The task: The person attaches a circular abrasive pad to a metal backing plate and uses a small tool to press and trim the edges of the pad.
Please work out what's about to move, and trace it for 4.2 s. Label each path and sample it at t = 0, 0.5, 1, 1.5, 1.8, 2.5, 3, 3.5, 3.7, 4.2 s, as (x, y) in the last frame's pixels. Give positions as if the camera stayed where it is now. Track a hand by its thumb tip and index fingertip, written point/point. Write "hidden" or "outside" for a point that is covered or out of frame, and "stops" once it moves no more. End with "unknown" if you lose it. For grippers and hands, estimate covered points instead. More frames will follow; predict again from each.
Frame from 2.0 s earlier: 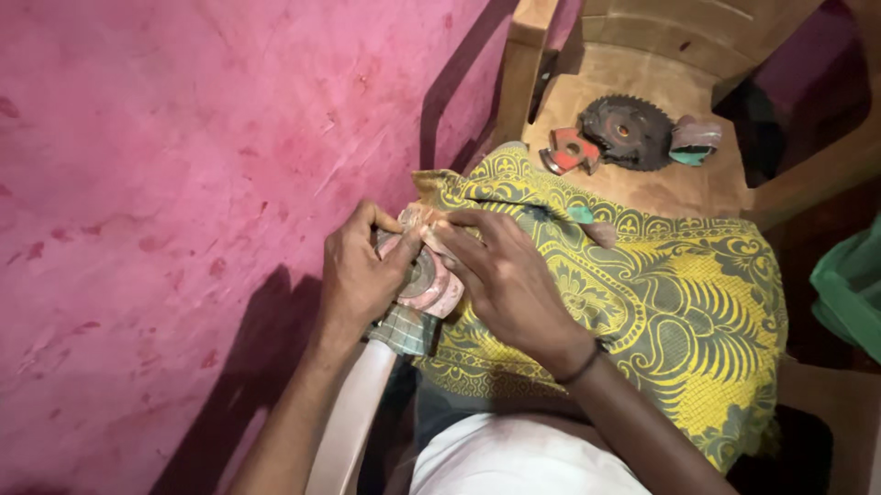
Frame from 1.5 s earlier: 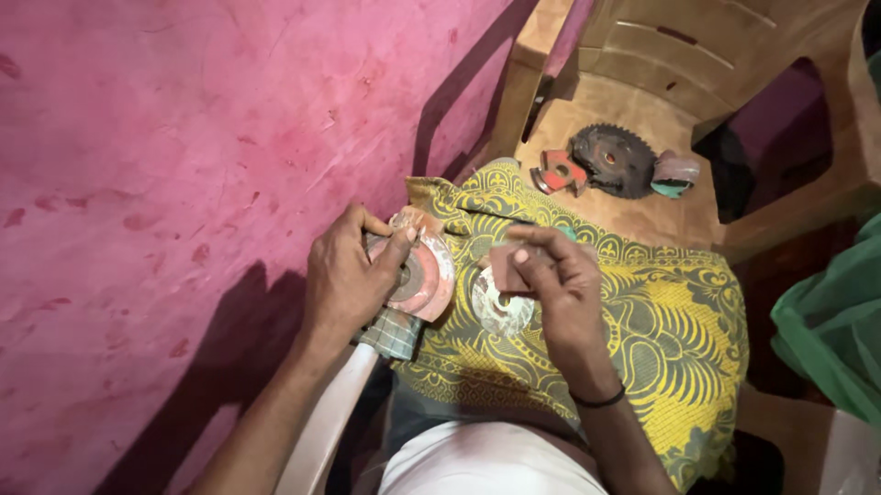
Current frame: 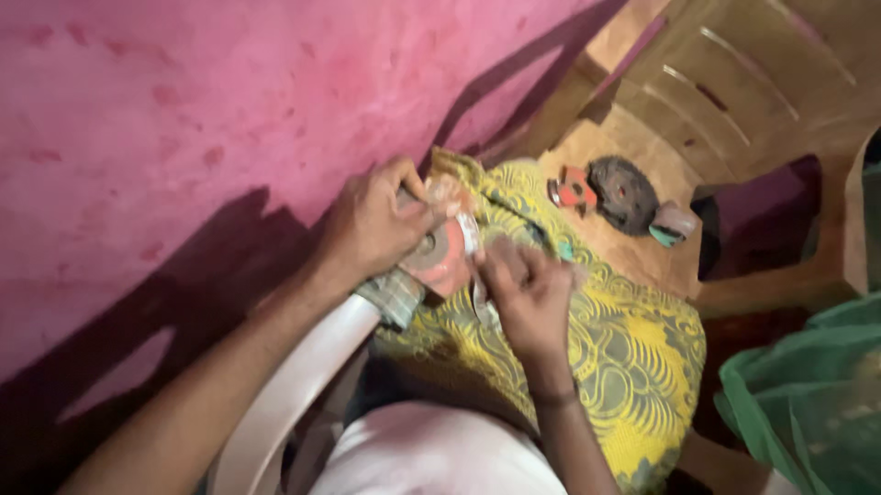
small brown abrasive piece: (500, 263) (492, 236) (493, 236) (495, 255) (487, 226) (491, 229) (488, 221) (497, 241) (491, 228) (492, 225)
right hand: (479, 249)/(478, 264) (476, 235)/(483, 257) (472, 231)/(481, 250) (474, 239)/(486, 262) (469, 222)/(480, 244) (470, 226)/(497, 252) (469, 218)/(491, 239) (474, 226)/(481, 238) (472, 232)/(485, 250) (472, 225)/(479, 243)

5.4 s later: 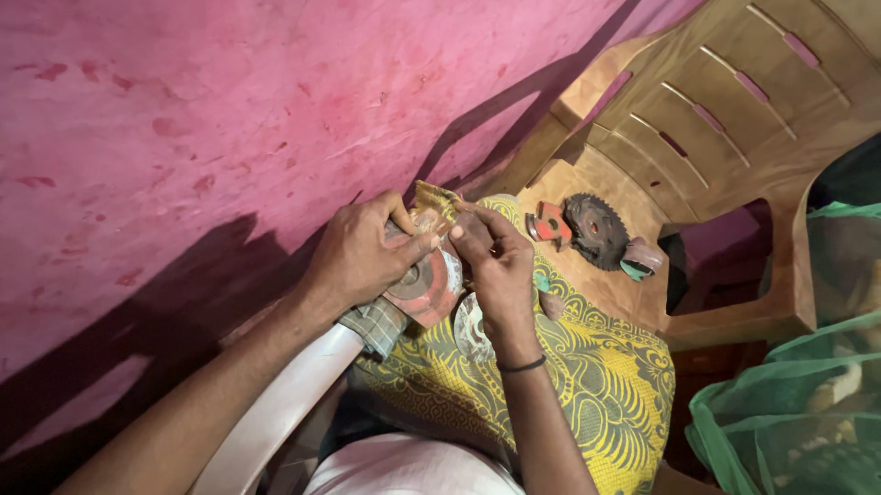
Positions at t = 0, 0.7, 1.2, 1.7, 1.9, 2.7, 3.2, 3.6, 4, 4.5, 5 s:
small brown abrasive piece: (474, 234) (480, 247) (474, 246) (484, 258) (478, 243) (481, 262) (473, 240) (472, 245) (474, 246) (479, 263) (472, 251)
right hand: (456, 231)/(461, 209) (457, 244)/(465, 225) (459, 246)/(465, 227) (459, 244)/(466, 228) (461, 245)/(468, 228) (455, 242)/(465, 222) (456, 248)/(465, 231) stops

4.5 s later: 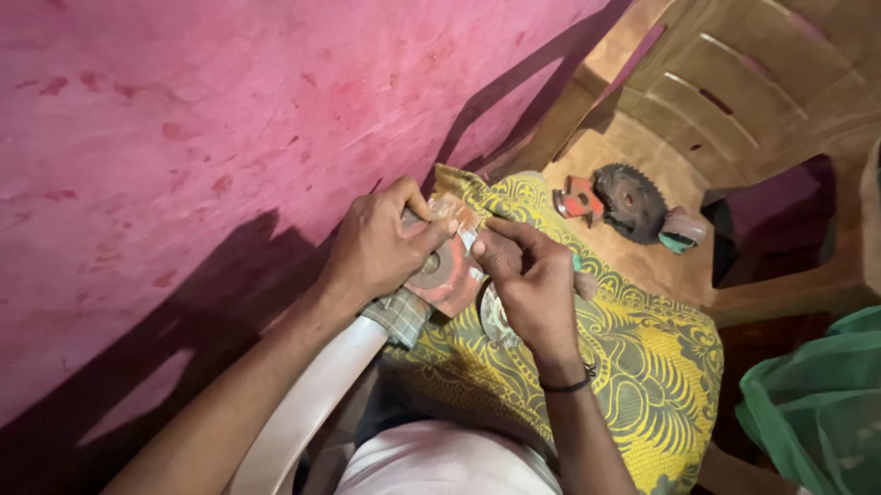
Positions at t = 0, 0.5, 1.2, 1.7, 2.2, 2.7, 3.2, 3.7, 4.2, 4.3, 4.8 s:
worn red and white abrasive disc: (440, 267) (436, 270) (432, 263) (431, 267) (433, 267) (432, 264) (428, 265) (425, 255) stops
small brown abrasive piece: (501, 253) (493, 241) (502, 277) (501, 279) (496, 254) (494, 251) (547, 279) (494, 271) (500, 270) (505, 268) (489, 264)
left hand: (451, 221)/(418, 212) (450, 226)/(420, 220) (447, 224)/(414, 221) (447, 225)/(416, 223) (444, 226)/(413, 224) (442, 221)/(413, 224) (426, 219)/(398, 222) (410, 195)/(391, 189) (422, 193)/(410, 202) (441, 217)/(409, 216) (439, 209)/(406, 202)
right hand: (474, 235)/(484, 216) (471, 241)/(485, 221) (481, 271)/(492, 249) (480, 262)/(497, 238) (476, 254)/(493, 231) (472, 248)/(488, 229) (537, 273)/(544, 233) (490, 273)/(483, 241) (477, 272)/(496, 237) (490, 265)/(497, 246) (474, 271)/(478, 247)

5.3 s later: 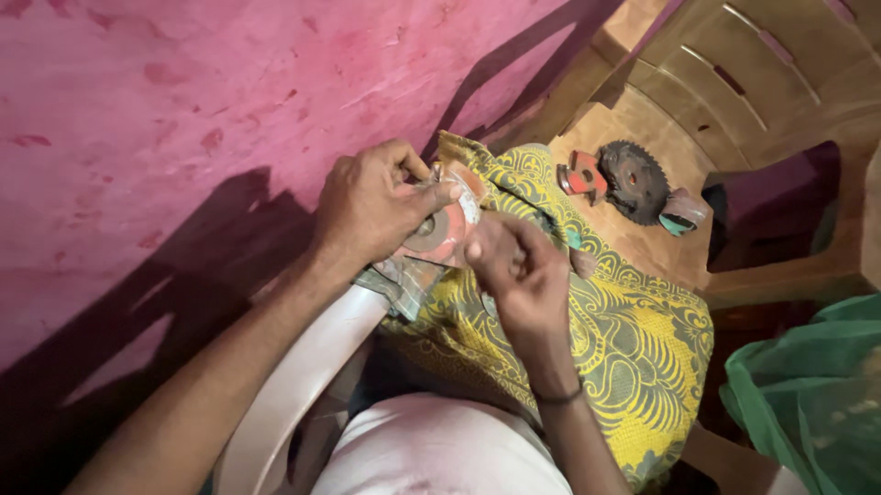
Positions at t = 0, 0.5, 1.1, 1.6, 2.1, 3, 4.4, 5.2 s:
small brown abrasive piece: (493, 246) (500, 238) (499, 257) (501, 221) (487, 263) (486, 254) (502, 217) (498, 222)
right hand: (469, 242)/(480, 222) (472, 241)/(490, 206) (473, 231)/(488, 199) (476, 238)/(500, 206) (467, 237)/(492, 200) (464, 238)/(494, 203) (482, 221)/(506, 191) (477, 224)/(506, 196)

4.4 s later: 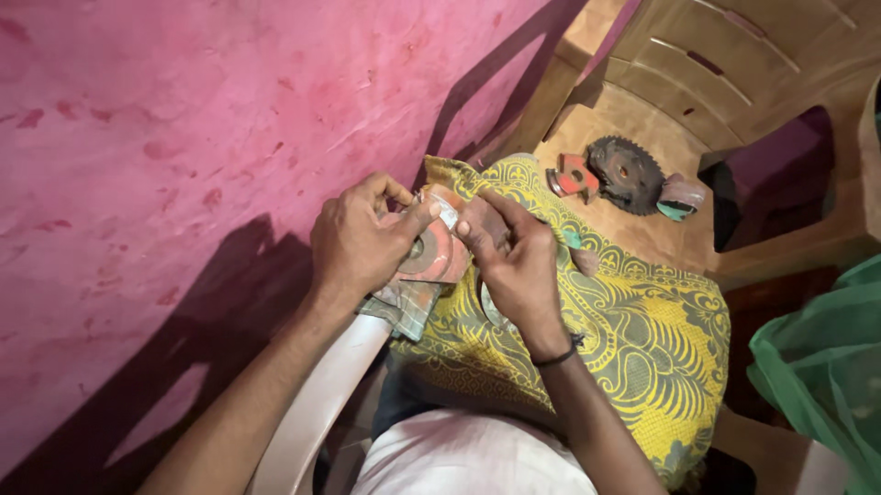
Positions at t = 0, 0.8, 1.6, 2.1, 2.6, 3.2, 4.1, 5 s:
small brown abrasive piece: (483, 224) (481, 229) (482, 267) (486, 236) (489, 255) (484, 243) (493, 246) (500, 240)
left hand: (434, 205)/(401, 205) (434, 212)/(402, 209) (435, 213)/(403, 210) (436, 208)/(404, 207) (435, 203)/(401, 202) (434, 208)/(406, 207) (435, 206)/(404, 205) (416, 194)/(406, 204)
right hand: (464, 231)/(483, 199) (461, 234)/(485, 203) (455, 263)/(472, 222) (466, 252)/(485, 216) (465, 243)/(485, 207) (462, 250)/(481, 217) (464, 240)/(488, 206) (479, 237)/(491, 210)

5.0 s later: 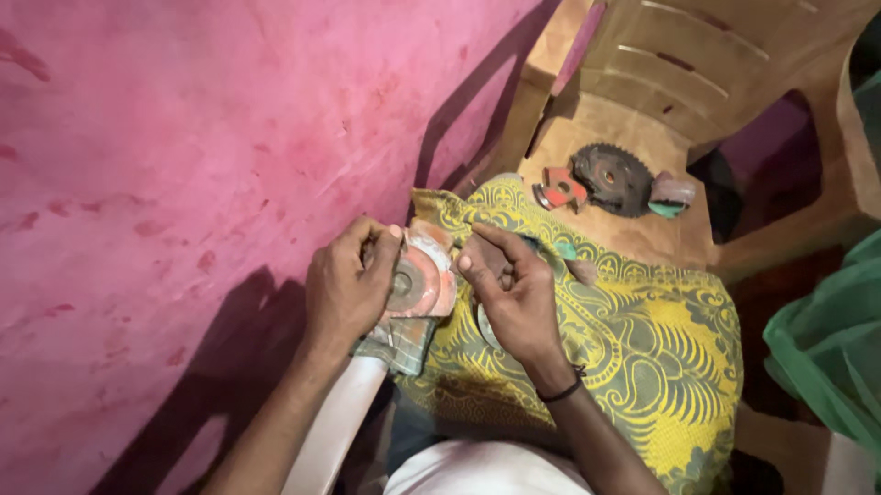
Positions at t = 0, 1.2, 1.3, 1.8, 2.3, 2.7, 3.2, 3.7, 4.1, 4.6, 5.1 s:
worn red and white abrasive disc: (413, 279) (415, 285) (415, 284) (411, 286) (414, 298) stops
small brown abrasive piece: (485, 258) (465, 257) (458, 241) (451, 232) (475, 268) (480, 270) (466, 252) (465, 247) (472, 253) (476, 261) (468, 245)
left hand: (397, 228)/(389, 238) (409, 241)/(395, 225) (408, 247)/(395, 230) (409, 246)/(396, 225) (417, 260)/(397, 220) (420, 246)/(388, 231) (420, 252)/(387, 240) (421, 249)/(390, 235) (420, 243)/(389, 230) (423, 248)/(392, 232) (424, 252)/(392, 240)
right hand: (463, 259)/(472, 231) (439, 253)/(453, 217) (439, 247)/(452, 212) (433, 233)/(446, 198) (450, 277)/(467, 243) (451, 270)/(466, 236) (442, 260)/(457, 226) (445, 253)/(460, 219) (448, 250)/(463, 218) (456, 251)/(464, 225) (457, 256)/(469, 229)

